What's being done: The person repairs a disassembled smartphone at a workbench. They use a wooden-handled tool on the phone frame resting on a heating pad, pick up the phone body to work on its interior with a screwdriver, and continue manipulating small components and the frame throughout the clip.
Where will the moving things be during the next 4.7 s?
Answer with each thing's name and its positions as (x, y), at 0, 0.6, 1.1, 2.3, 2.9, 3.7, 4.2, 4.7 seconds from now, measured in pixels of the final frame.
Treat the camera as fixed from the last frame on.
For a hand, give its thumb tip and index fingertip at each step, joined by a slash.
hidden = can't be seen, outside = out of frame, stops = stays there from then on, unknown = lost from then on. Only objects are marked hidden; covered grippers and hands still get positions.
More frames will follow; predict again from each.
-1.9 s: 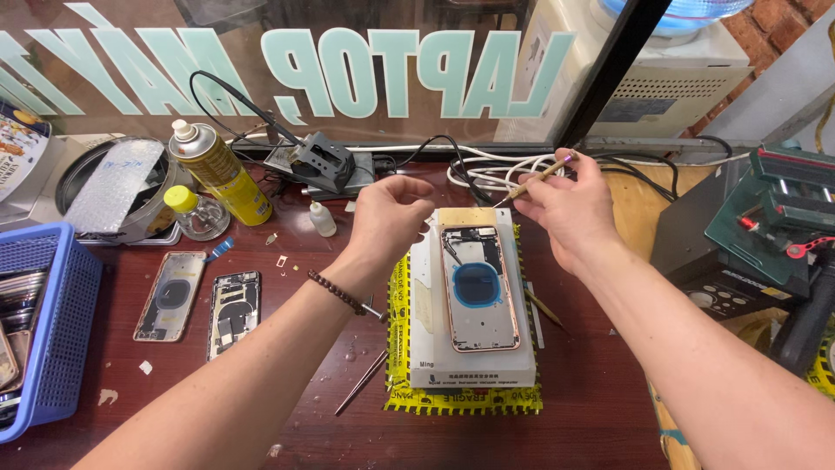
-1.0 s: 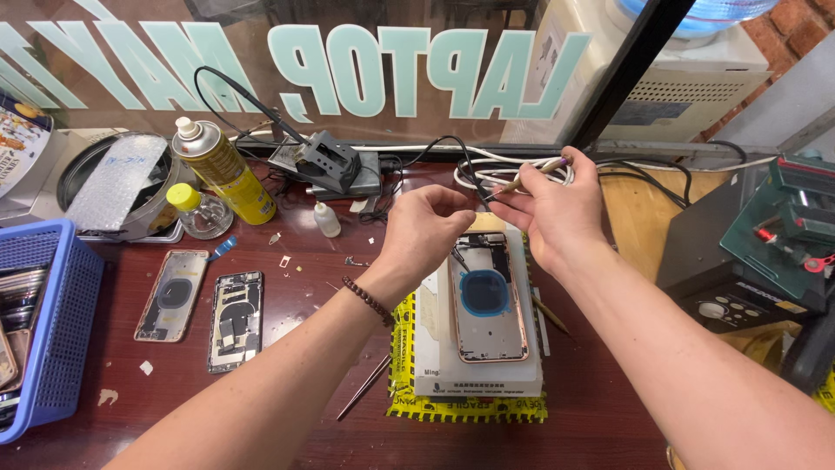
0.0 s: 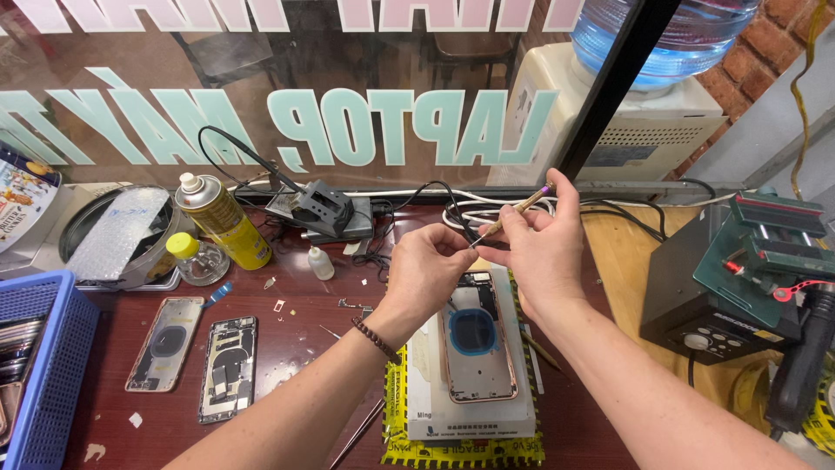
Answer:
brass-colored screwdriver with purple cap: (511, 214) (513, 210) (517, 208) (521, 208) (526, 211) (510, 237) stops
left hand: (474, 252)/(464, 252) (475, 250)/(466, 252) (479, 246)/(472, 249) (481, 248)/(474, 252) (466, 257)/(456, 250) (476, 285)/(462, 264) (481, 282)/(467, 268) (485, 280)/(467, 269)
right hand: (506, 209)/(546, 174) (505, 208)/(547, 170) (516, 200)/(557, 168) (512, 208)/(555, 167) (520, 207)/(568, 165) (500, 245)/(532, 193) (495, 250)/(523, 195) (494, 252)/(520, 196)

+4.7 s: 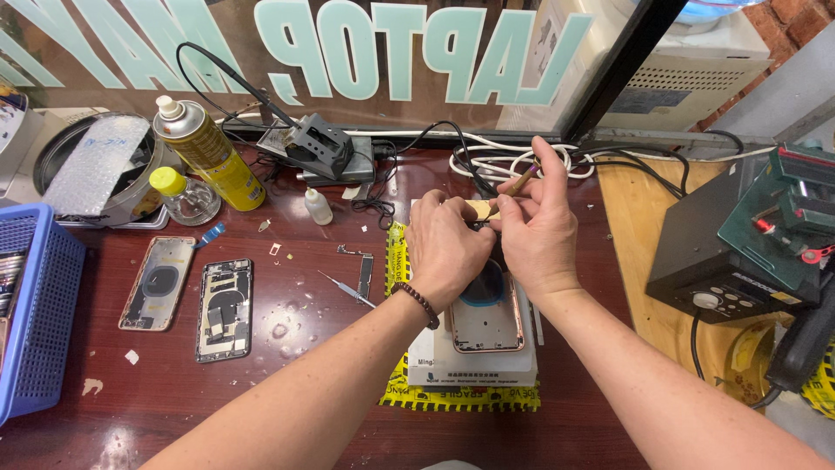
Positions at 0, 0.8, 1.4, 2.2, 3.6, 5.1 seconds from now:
brass-colored screwdriver with purple cap: (514, 188) (488, 197) (492, 200) (547, 178) (518, 214) (524, 208)
left hand: (489, 230)/(471, 218) (489, 229)/(472, 217) (485, 232)/(471, 216) (449, 223)/(437, 202) (418, 203)/(428, 192) (393, 203)/(393, 197)
right hand: (502, 201)/(535, 141) (490, 191)/(487, 153) (501, 183)/(501, 150) (533, 176)/(530, 174) (491, 223)/(500, 225) (495, 219)/(504, 218)

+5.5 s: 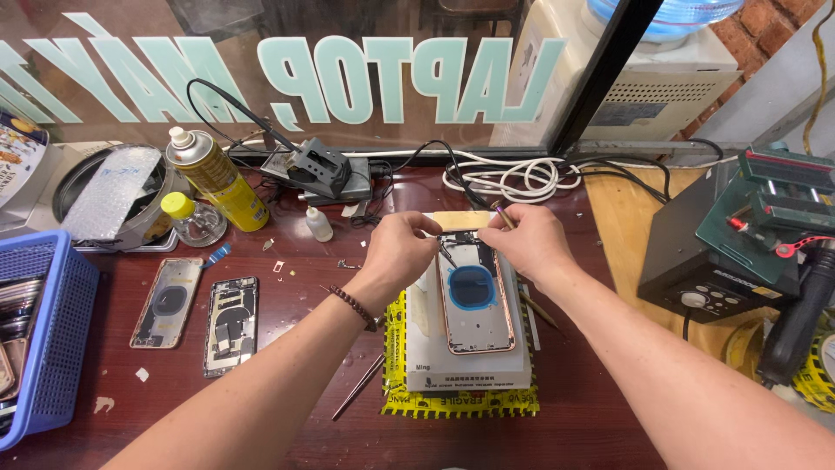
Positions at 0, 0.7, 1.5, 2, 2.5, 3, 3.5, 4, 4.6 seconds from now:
brass-colored screwdriver with purple cap: (506, 221) (485, 225) (515, 201) (529, 244) (563, 271) (548, 292) (552, 299) stops
left hand: (433, 243)/(436, 233) (429, 255)/(425, 242) (417, 262)/(416, 250) (444, 266)/(441, 250) (429, 275)/(430, 263) (410, 261)/(407, 266) (423, 286)/(414, 290) (428, 290)/(424, 285) (432, 269)/(427, 267)
right hand: (483, 235)/(493, 235) (473, 230)/(474, 223) (497, 203)/(494, 204) (519, 246)/(518, 247) (559, 246)/(558, 248) (543, 294)/(545, 280) (506, 225)/(515, 231) (478, 225)/(474, 222) (493, 217)/(490, 219)

